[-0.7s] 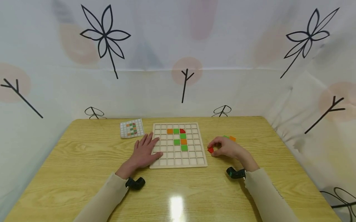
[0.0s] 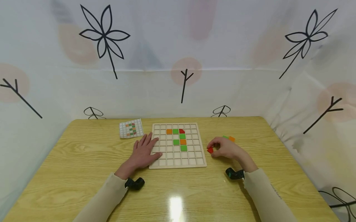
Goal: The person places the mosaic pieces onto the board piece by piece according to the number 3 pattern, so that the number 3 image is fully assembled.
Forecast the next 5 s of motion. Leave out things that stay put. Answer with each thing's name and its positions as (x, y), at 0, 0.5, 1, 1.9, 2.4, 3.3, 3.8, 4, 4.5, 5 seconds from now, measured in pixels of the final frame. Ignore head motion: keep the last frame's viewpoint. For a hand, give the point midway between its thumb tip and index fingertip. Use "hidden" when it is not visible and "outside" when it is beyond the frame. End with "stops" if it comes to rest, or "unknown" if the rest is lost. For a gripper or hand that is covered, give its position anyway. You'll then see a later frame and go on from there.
red quarter-circle mosaic tile: (210, 150) (211, 149) (212, 146) (200, 147) (190, 150) (185, 154) stops
right hand: (214, 152) (215, 152) (217, 151) (203, 150) (195, 152) (192, 154) (191, 155) (190, 155) (191, 155) (191, 152)

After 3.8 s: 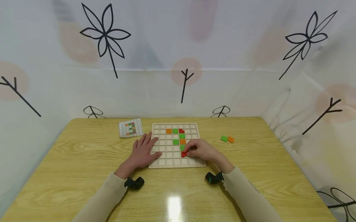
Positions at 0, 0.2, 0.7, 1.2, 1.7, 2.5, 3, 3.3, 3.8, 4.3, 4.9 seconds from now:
right hand: (190, 154) (190, 154) (190, 154) (190, 151) (192, 148) (207, 142) (225, 133) (230, 133) (229, 137) stops

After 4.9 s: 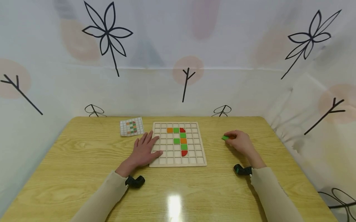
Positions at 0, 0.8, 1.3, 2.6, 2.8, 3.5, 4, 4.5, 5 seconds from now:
green square mosaic tile: (225, 138) (219, 137) (206, 141) (178, 154) stops
right hand: (231, 138) (223, 138) (210, 143) (183, 155) (183, 156) (182, 155) (182, 156) (182, 156) (183, 152)

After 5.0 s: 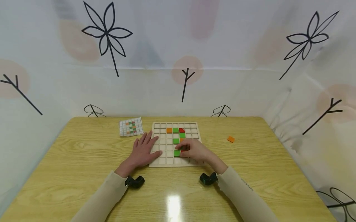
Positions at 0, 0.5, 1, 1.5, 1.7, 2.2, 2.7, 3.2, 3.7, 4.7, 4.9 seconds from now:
orange square mosaic tile: (231, 139) (231, 139) (231, 139) (231, 140) (231, 140) (231, 140) (231, 139) (231, 139) (230, 139) (220, 141) (216, 141)
right hand: (182, 152) (192, 148) (209, 144) (229, 139) (234, 137) (237, 140) (235, 139) (235, 138) (236, 138) (223, 141) (220, 141)

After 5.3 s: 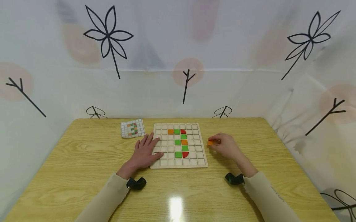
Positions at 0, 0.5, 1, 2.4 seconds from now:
orange square mosaic tile: (211, 143) (199, 143) (184, 149) hidden
right hand: (214, 144) (202, 145) (188, 150) unknown

